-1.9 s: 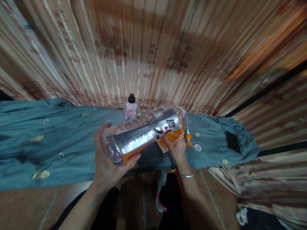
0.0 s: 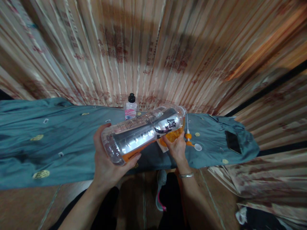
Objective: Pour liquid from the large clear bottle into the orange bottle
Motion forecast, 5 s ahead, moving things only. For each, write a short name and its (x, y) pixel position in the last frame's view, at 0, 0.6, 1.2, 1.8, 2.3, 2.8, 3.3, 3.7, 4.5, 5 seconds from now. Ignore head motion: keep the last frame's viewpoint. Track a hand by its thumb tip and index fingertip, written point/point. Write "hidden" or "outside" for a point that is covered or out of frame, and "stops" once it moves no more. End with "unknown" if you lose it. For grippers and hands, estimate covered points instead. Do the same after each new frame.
left hand: (137, 149)/(111, 124) (139, 150)/(111, 124) (138, 150)/(112, 124) (138, 149)/(113, 124) (138, 149)/(112, 124) (139, 150)/(112, 124) (139, 150)/(111, 125) (136, 150)/(110, 127) (132, 151)/(109, 129) (131, 151)/(109, 130)

